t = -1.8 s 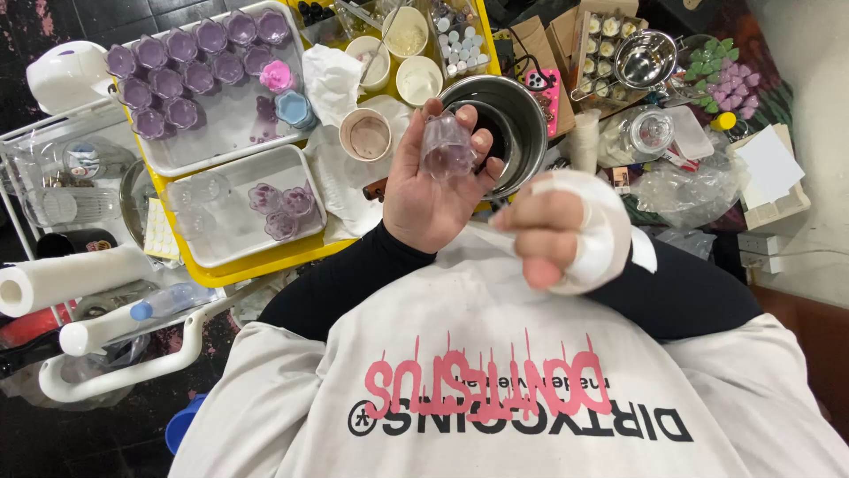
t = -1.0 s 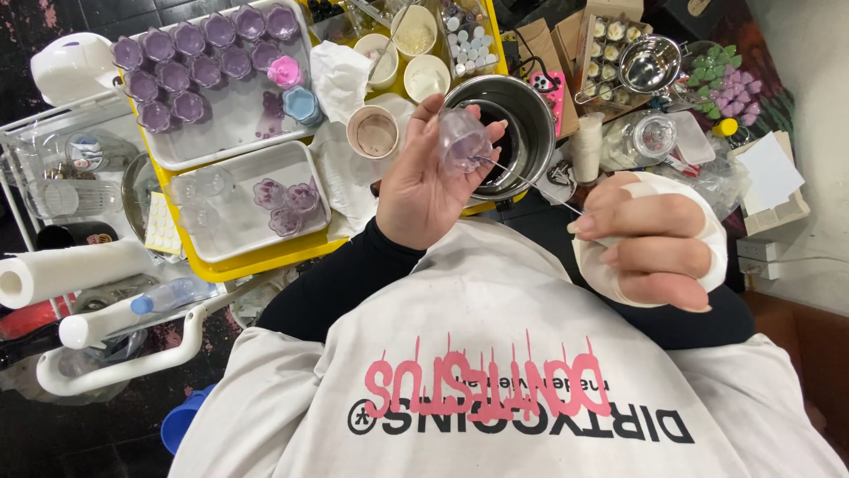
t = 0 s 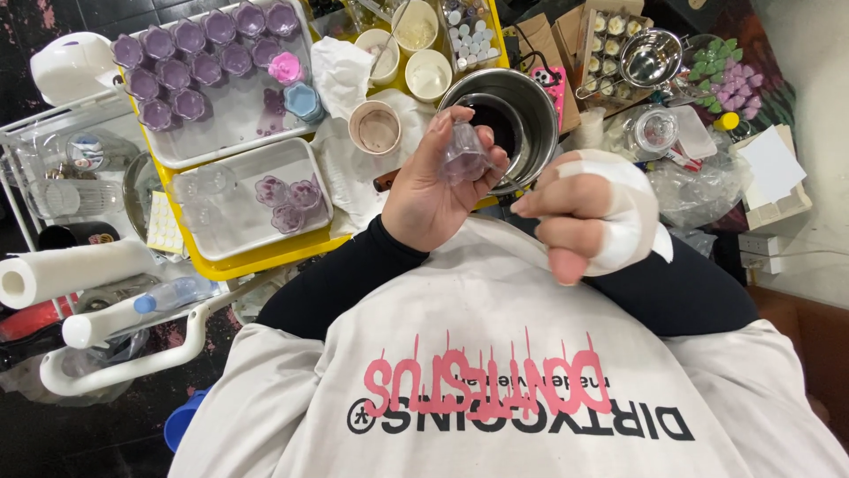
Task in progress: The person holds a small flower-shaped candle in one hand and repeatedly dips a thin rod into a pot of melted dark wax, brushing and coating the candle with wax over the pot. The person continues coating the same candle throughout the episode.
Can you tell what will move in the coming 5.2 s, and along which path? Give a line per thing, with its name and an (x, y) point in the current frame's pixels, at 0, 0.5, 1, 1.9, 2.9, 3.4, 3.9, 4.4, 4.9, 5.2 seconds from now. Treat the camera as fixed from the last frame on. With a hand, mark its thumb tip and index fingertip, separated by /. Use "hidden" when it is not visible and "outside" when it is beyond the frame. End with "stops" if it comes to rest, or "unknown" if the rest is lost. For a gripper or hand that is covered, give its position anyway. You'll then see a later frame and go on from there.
clear flower-shaped plastic cup: (463, 153) (460, 153) (459, 154) (460, 147) (461, 128) (467, 118) (466, 116) (465, 113) (438, 130) (395, 156)
thin metal spatula with white handle: (511, 197) (513, 198) (523, 188) (514, 205) (570, 182) (546, 176) (536, 187) (552, 193) (560, 159) (530, 148)
left hand: (437, 121)/(465, 120) (436, 122)/(455, 118) (435, 122)/(456, 118) (432, 117)/(453, 110) (423, 99)/(442, 85) (429, 96)/(445, 73) (427, 98)/(442, 68) (411, 97)/(445, 71) (395, 120)/(414, 89) (356, 145)/(367, 111)
right hand: (554, 285)/(545, 228) (584, 266)/(558, 231) (639, 232)/(576, 216) (590, 292)/(555, 249) (707, 250)/(649, 217) (621, 226)/(600, 215) (609, 239)/(595, 229) (616, 243)/(597, 231) (644, 170)/(614, 174) (564, 137)/(545, 143)

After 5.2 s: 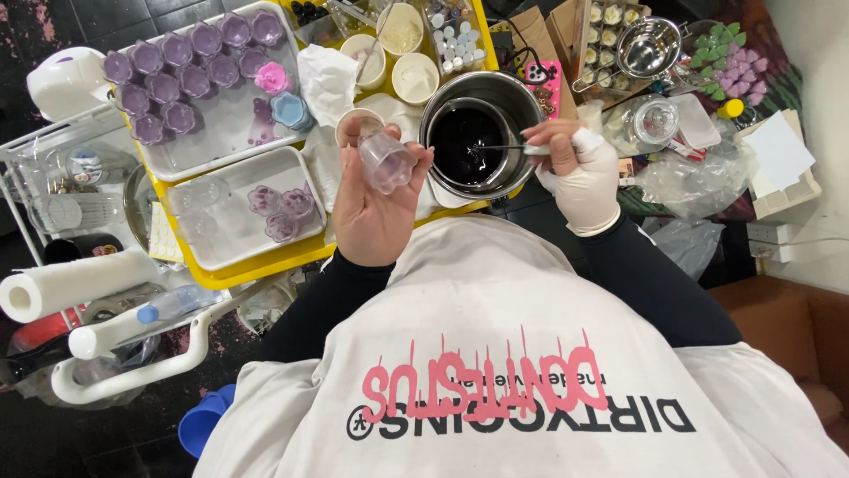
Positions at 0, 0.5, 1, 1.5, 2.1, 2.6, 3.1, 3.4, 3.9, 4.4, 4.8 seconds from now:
clear flower-shaped plastic cup: (386, 161) (382, 176) (382, 181) (386, 183) (388, 179) (388, 181) (387, 183) (390, 186) (395, 186) (399, 186) (414, 169)
thin metal spatula with white handle: (523, 149) (523, 138) (521, 140) (524, 135) (531, 136) (523, 139) (523, 140) (526, 137) (532, 136) (566, 132) (601, 116)
left hand: (346, 151)/(356, 117) (345, 162)/(356, 132) (346, 172)/(358, 138) (365, 176)/(366, 134) (350, 160)/(368, 142) (349, 161)/(371, 146) (350, 162)/(372, 146) (353, 164)/(379, 146) (362, 162)/(389, 146) (363, 162)/(391, 146) (378, 148)/(413, 134)
right hand: (555, 137)/(538, 144) (571, 122)/(557, 120) (571, 121)/(557, 110) (575, 119)/(565, 108) (588, 119)/(579, 106) (566, 120)/(557, 109) (568, 118)/(559, 104) (563, 123)/(556, 108) (585, 118)/(580, 104) (602, 109)/(627, 80) (641, 94)/(676, 68)

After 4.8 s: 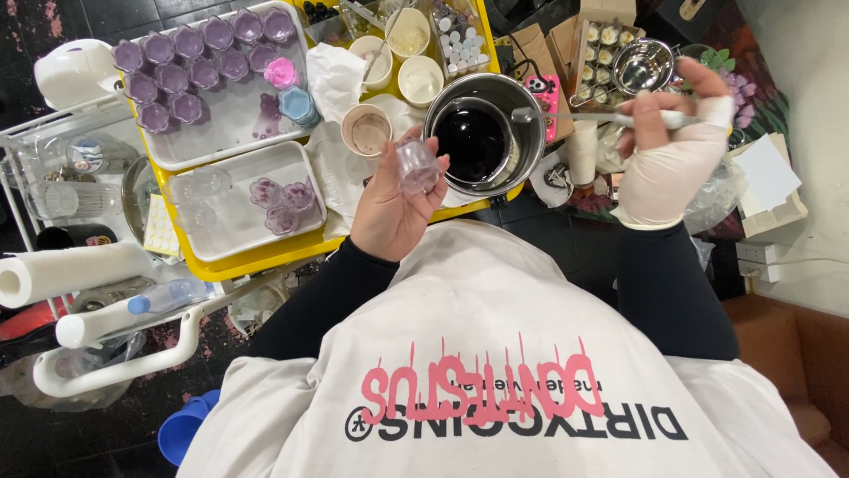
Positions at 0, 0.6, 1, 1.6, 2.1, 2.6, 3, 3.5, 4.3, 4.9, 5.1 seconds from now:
clear flower-shaped plastic cup: (417, 166) (460, 138) (459, 140) (465, 141) (479, 140) (490, 142) (480, 144) (473, 153) stops
thin metal spatula with white handle: (604, 118) (562, 185) (512, 201) (539, 188) (540, 187) (548, 187) (541, 188) (511, 207) (507, 225) (531, 217) (518, 225)
left hand: (381, 144)/(417, 132) (420, 110)/(463, 96) (420, 110)/(457, 101) (432, 121)/(460, 104) (444, 120)/(474, 103) (455, 122)/(484, 104) (445, 123)/(478, 108) (443, 125)/(476, 118) stops
right hand: (643, 97)/(678, 72) (642, 265)/(633, 228) (541, 275)/(543, 250) (597, 263)/(587, 231) (584, 261)/(583, 233) (583, 256)/(584, 228) (594, 271)/(583, 236) (531, 282)/(536, 254) (537, 307)/(540, 276) (567, 300)/(566, 263) (551, 306)/(551, 274)

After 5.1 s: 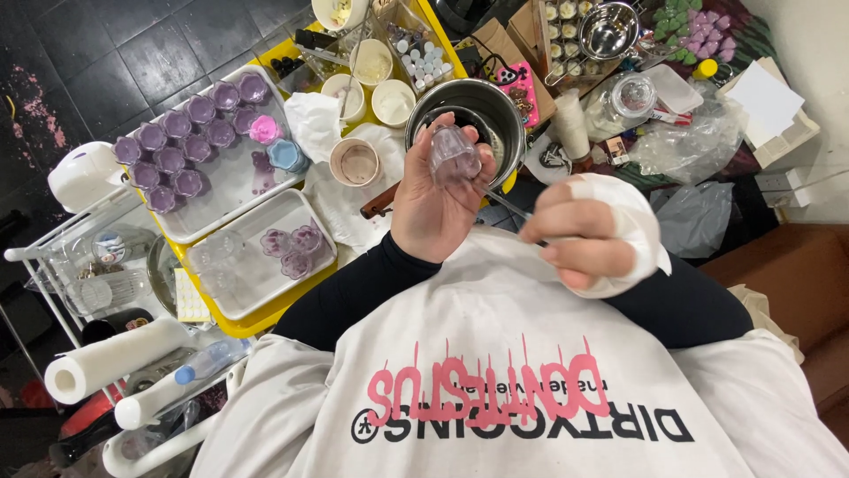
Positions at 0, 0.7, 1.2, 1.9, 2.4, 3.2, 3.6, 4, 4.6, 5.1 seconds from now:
thin metal spatula with white handle: (511, 207) (490, 190) (484, 197) (491, 213) (493, 198) (498, 202) (495, 212) (494, 207) (474, 191) (478, 198)
left hand: (419, 131)/(448, 123) (420, 128)/(450, 115) (426, 127)/(464, 116) (419, 128)/(459, 119) (418, 130)/(459, 119) (391, 129)/(449, 118) (397, 131)/(451, 121) (400, 119)/(444, 115) (414, 114)/(448, 106) (416, 124)/(446, 114)
right hand: (561, 277)/(554, 247) (501, 271)/(516, 245) (505, 292)/(513, 265) (516, 318)/(528, 282) (505, 286)/(521, 258) (530, 296)/(539, 253) (520, 300)/(528, 265) (543, 296)/(542, 256) (481, 277)/(490, 246) (497, 288)/(507, 256)

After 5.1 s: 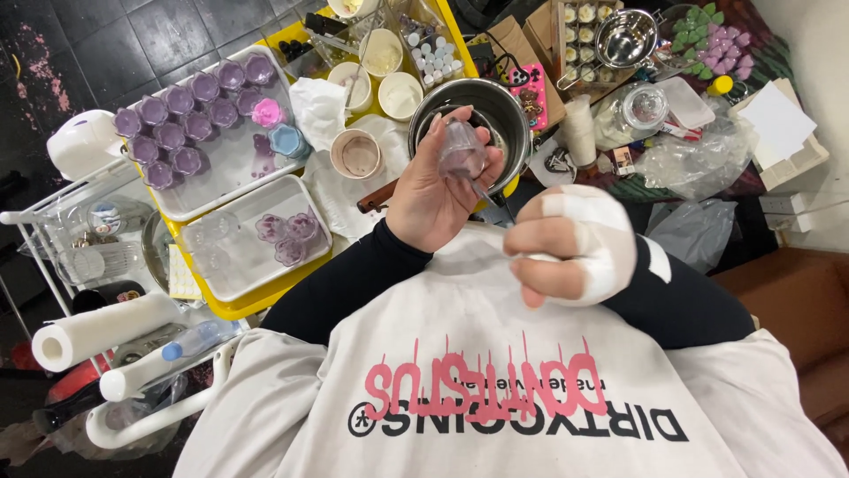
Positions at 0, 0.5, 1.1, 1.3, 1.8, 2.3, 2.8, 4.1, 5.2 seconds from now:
clear flower-shaped plastic cup: (460, 150) (464, 151) (461, 149) (460, 151) (454, 153) (451, 153) (447, 153) (448, 156) (454, 167)
thin metal spatula with white handle: (494, 206) (506, 200) (493, 200) (501, 208) (517, 191) (508, 191) (497, 193) (479, 199) (487, 201)
left hand: (434, 122)/(464, 115) (435, 128)/(468, 115) (433, 127)/(465, 115) (432, 126)/(462, 118) (423, 130)/(455, 114) (419, 132)/(454, 114) (415, 130)/(450, 115) (410, 135)/(442, 118) (406, 131)/(463, 117)
right hand: (504, 299)/(519, 268) (508, 290)/(530, 259) (498, 296)/(513, 263) (522, 309)/(534, 269) (551, 267)/(555, 230) (531, 269)/(538, 234) (518, 259)/(527, 229) (499, 289)/(508, 261) (503, 287)/(512, 253)

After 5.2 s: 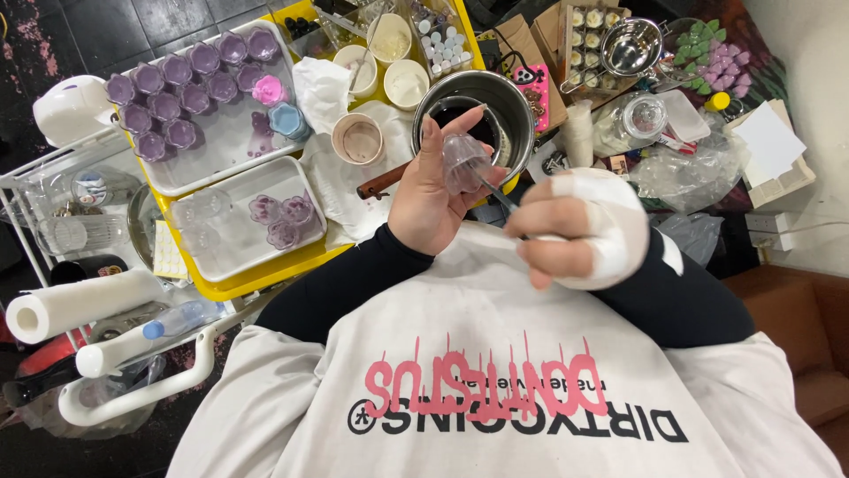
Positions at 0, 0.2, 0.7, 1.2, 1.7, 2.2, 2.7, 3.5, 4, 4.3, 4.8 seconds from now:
clear flower-shaped plastic cup: (464, 163) (463, 163) (463, 162) (460, 157) (458, 154) (453, 154) (452, 153) (462, 157) (462, 158) (456, 166) (439, 163)
thin metal spatula with white handle: (503, 198) (504, 221) (511, 215) (522, 202) (526, 201) (518, 198) (505, 197) (513, 199) (498, 185) (512, 202) (538, 193)
left hand: (421, 123)/(476, 114) (419, 121)/(472, 111) (422, 119)/(471, 108) (420, 124)/(463, 101) (417, 125)/(458, 104) (412, 125)/(448, 111) (410, 126)/(447, 112) (427, 132)/(456, 115) (427, 130)/(458, 113) (421, 127)/(461, 120) (396, 130)/(448, 130)
right hand: (513, 286)/(526, 251) (531, 319)/(540, 281) (547, 315)/(555, 272) (566, 281)/(568, 245) (578, 276)/(574, 239) (552, 269)/(560, 241) (528, 268)/(537, 237) (535, 287)/(548, 252) (510, 269)/(520, 241) (559, 288)/(559, 251) (643, 262)/(616, 221)

